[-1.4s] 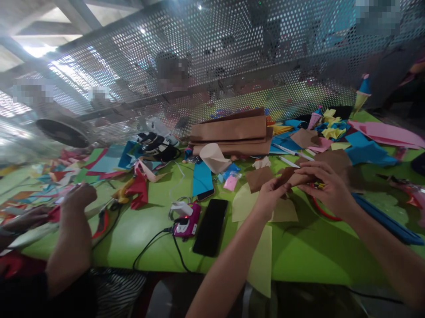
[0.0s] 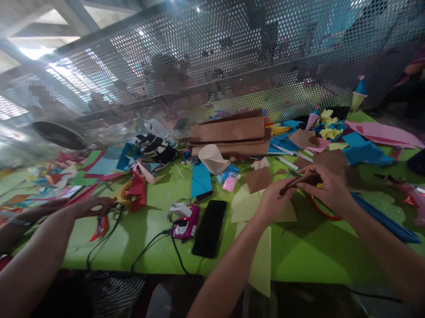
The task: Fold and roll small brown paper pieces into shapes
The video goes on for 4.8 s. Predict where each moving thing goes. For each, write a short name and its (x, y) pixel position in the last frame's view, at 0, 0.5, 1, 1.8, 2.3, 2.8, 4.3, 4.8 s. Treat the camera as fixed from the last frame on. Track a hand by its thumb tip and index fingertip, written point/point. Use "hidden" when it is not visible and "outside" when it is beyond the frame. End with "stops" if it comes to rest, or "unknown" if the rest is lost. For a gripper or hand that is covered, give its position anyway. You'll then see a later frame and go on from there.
small brown paper piece: (297, 181) (299, 180) (300, 182) (306, 182) stops
left hand: (296, 189)/(298, 179) (293, 185)/(297, 184) (288, 185)/(294, 180) (290, 187)/(292, 179) stops
right hand: (297, 183)/(300, 174) (299, 183)/(300, 172) (312, 181)/(303, 174) (312, 181)/(307, 179) (309, 185)/(307, 181) (306, 185)/(301, 174) (303, 182)/(307, 182) (303, 185)/(313, 183)

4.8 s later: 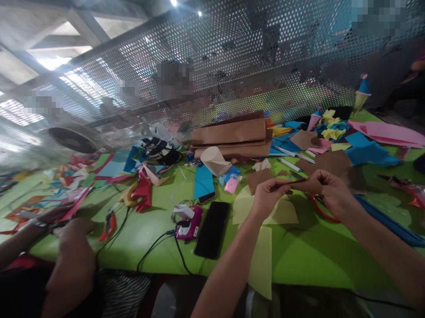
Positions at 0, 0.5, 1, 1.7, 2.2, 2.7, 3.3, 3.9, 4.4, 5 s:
small brown paper piece: (306, 186) (306, 187) (306, 186) (293, 186) (296, 188) (296, 188) (294, 186) (299, 186) (298, 186) (292, 182)
left hand: (293, 187)/(290, 183) (292, 186)/(289, 183) (293, 198)/(297, 176) (299, 200)/(296, 194) (299, 199)/(299, 190) (298, 200)/(299, 193) (301, 196)/(294, 201) (299, 197)/(296, 195) (299, 197)/(298, 193) (291, 190)/(287, 193)
right hand: (304, 186)/(314, 185) (301, 188)/(302, 184) (302, 188)/(308, 189) (304, 190)/(298, 181) (300, 193)/(300, 195) (300, 193)/(300, 194) (304, 188)/(300, 178) (300, 191)/(305, 192) (300, 190)/(300, 192) (304, 188)/(302, 179)

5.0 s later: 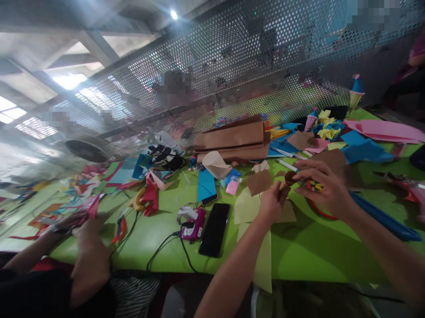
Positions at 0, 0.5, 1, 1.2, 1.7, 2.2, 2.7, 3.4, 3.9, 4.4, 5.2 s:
small brown paper piece: (288, 182) (288, 183) (290, 183) (291, 183) (295, 183) (298, 181) (300, 181) (304, 180) stops
left hand: (288, 190)/(285, 192) (283, 184)/(293, 186) (287, 182)/(290, 193) (291, 186)/(293, 190) (298, 193)/(298, 191) (290, 186)/(295, 198) (293, 190)/(293, 199) (292, 195)/(296, 197) (294, 194)/(297, 192) (297, 191)/(298, 200) (297, 195)/(304, 194)
right hand: (298, 187)/(296, 179) (299, 184)/(299, 185) (298, 188)/(298, 189) (298, 187)/(297, 188) (297, 183)/(298, 184) (301, 178)/(301, 180) (303, 177)/(308, 181) (306, 173)/(311, 179) (308, 172)/(311, 179) (308, 173)/(310, 177) (304, 176)/(308, 180)

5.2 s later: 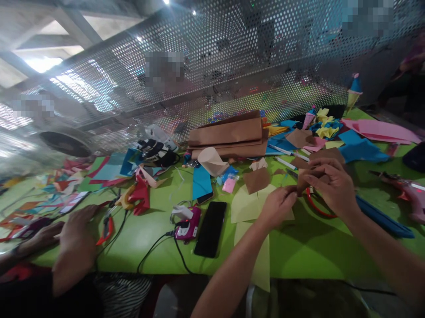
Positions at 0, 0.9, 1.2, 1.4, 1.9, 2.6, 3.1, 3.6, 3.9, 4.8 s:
small brown paper piece: (303, 181) (295, 184) (296, 184) (294, 184) (298, 184) (298, 182) (290, 176) (289, 177) (278, 177) (276, 181)
left hand: (296, 194)/(303, 192) (297, 195)/(295, 191) (297, 194)/(297, 189) (292, 195)/(292, 189) (299, 190)/(296, 192) (297, 193)/(295, 195) (291, 186)/(287, 190) (293, 185)/(283, 182) (282, 179)/(275, 179) (284, 183)/(277, 180)
right hand: (305, 175)/(309, 178) (294, 189)/(298, 191) (295, 190)/(297, 190) (296, 192)/(297, 186) (297, 186)/(303, 189) (302, 177)/(302, 181) (296, 182)/(297, 165) (292, 184)/(300, 190) (298, 178)/(294, 178) (293, 184)/(295, 181)

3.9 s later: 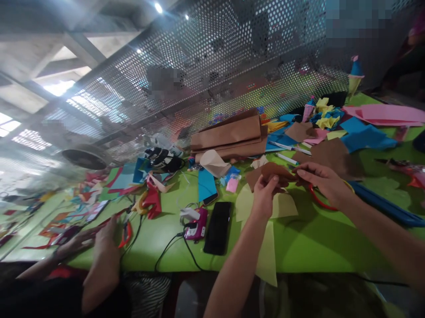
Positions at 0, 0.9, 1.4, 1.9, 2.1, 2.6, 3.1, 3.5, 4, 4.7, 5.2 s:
left hand: (281, 175)/(275, 175) (284, 179)/(278, 176) (281, 178)/(275, 177) (283, 178)/(278, 179) (284, 178)/(281, 179) (281, 179)/(277, 177) (282, 179)/(282, 176) (293, 188)/(287, 177) (286, 180)/(281, 177) stops
right hand: (296, 173)/(294, 174) (292, 180)/(295, 176) stops

